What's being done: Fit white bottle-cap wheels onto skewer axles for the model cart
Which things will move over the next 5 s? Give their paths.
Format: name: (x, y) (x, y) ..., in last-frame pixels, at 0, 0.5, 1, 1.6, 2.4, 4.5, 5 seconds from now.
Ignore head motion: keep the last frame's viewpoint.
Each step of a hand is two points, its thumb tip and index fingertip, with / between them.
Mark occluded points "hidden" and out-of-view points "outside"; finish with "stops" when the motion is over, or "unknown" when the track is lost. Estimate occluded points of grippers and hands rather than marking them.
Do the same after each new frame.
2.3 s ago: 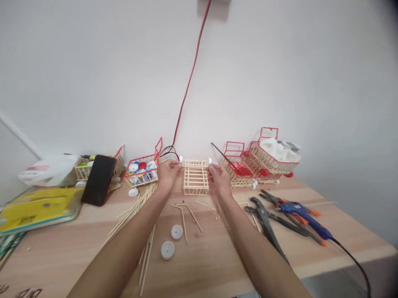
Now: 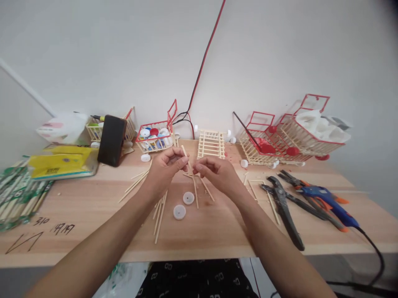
white bottle cap: (188, 198) (190, 195) (196, 167) (200, 167) (198, 167) (203, 175) (198, 170)
wooden skewer: (187, 160) (219, 149) (217, 154) (207, 158) (208, 160) hidden hidden
blue hot glue gun: (325, 199) (325, 199) (325, 199) (325, 199) (325, 199) (354, 188) (308, 151)
left hand: (189, 159)/(186, 158) (193, 197)/(190, 188) (198, 174)/(200, 169) (198, 169)/(204, 168) (202, 174)/(203, 164) (207, 183)/(206, 172) (202, 178)/(200, 166)
right hand: (196, 166)/(193, 169) (219, 153)/(211, 156) (210, 161)/(207, 161) (200, 170)/(195, 164) (201, 165)/(201, 173) (359, 192)/(349, 201) (281, 164)/(282, 159)

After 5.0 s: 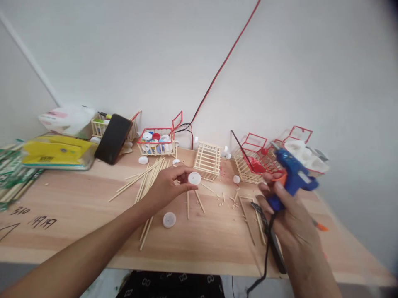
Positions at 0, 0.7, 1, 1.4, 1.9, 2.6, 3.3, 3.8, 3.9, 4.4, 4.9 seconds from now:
white bottle cap: (195, 178) (177, 170) (176, 171) (177, 173) (177, 174) stops
blue hot glue gun: (292, 174) (216, 172) (214, 177) (209, 179) (208, 180) (210, 180) stops
left hand: (198, 186)/(196, 175) (181, 177)/(180, 166) (180, 178)/(179, 167) (180, 180)/(179, 169) (181, 180)/(178, 171) (181, 181)/(178, 171) (181, 180)/(178, 171) (182, 180)/(179, 172) stops
right hand: (269, 183)/(271, 179) (217, 178)/(207, 183) (213, 183)/(203, 192) (208, 184)/(202, 198) (207, 184)/(204, 199) (210, 187)/(211, 204) (209, 189)/(214, 207) (211, 187)/(212, 204) (211, 186)/(211, 203) (211, 187)/(214, 205) (211, 186)/(214, 205)

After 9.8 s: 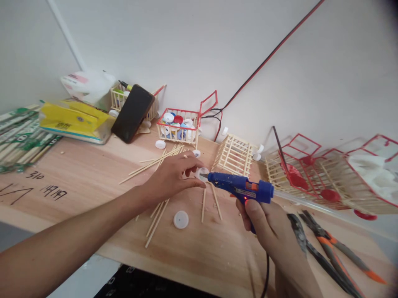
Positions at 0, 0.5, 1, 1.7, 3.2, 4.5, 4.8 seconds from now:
blue hot glue gun: (244, 189) (248, 188) (248, 188) (249, 188) (250, 190) (254, 188) (255, 187)
right hand: (247, 200)/(245, 221) (251, 199)/(248, 221) (251, 200)/(247, 220) (252, 201)/(245, 218) (253, 202)/(251, 226) (257, 200)/(238, 206) (261, 202)/(260, 227)

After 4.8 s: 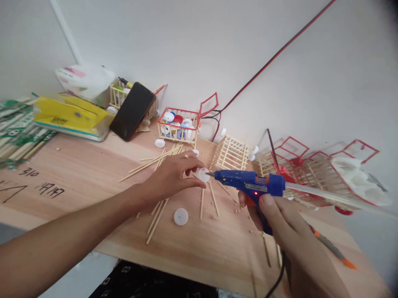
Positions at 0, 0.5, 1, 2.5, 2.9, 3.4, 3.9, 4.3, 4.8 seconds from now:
left hand: (206, 185)/(205, 172) (208, 189)/(206, 175) (208, 190)/(206, 176) stops
right hand: (259, 197)/(256, 221) (256, 194)/(258, 218) (255, 194)/(265, 221) (263, 195)/(268, 219) (258, 195)/(263, 216) (258, 195)/(268, 217) (266, 197)/(274, 224) (259, 195)/(271, 222) (264, 198)/(275, 225)

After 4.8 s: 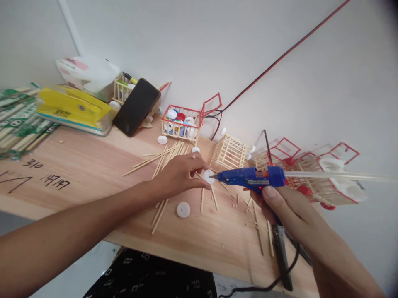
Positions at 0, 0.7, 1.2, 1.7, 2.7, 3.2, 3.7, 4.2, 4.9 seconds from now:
white bottle cap: (208, 176) (211, 174) (215, 176) (217, 178) (219, 183) (213, 171) (215, 178) (216, 181) (216, 182)
wooden skewer: hidden hidden hidden hidden (209, 167) (240, 166) (266, 170) (254, 172) (251, 173)
blue hot glue gun: (254, 180) (293, 193) (362, 247) (331, 242) (322, 241) stops
left hand: (212, 187)/(210, 173) (215, 184)/(212, 172) (219, 186)/(214, 174) (218, 187)/(216, 174) (223, 199)/(224, 183) (216, 179)/(215, 169) (218, 186)/(219, 176) (218, 190)/(222, 177) (219, 192)/(222, 179)
right hand: (264, 190)/(272, 214) (304, 193)/(275, 207) (368, 241)/(357, 270) (338, 234)/(325, 253) (213, 182)/(209, 181) (238, 167)/(230, 170) (253, 169)/(246, 172) (238, 175)/(233, 178) (234, 177)/(230, 178)

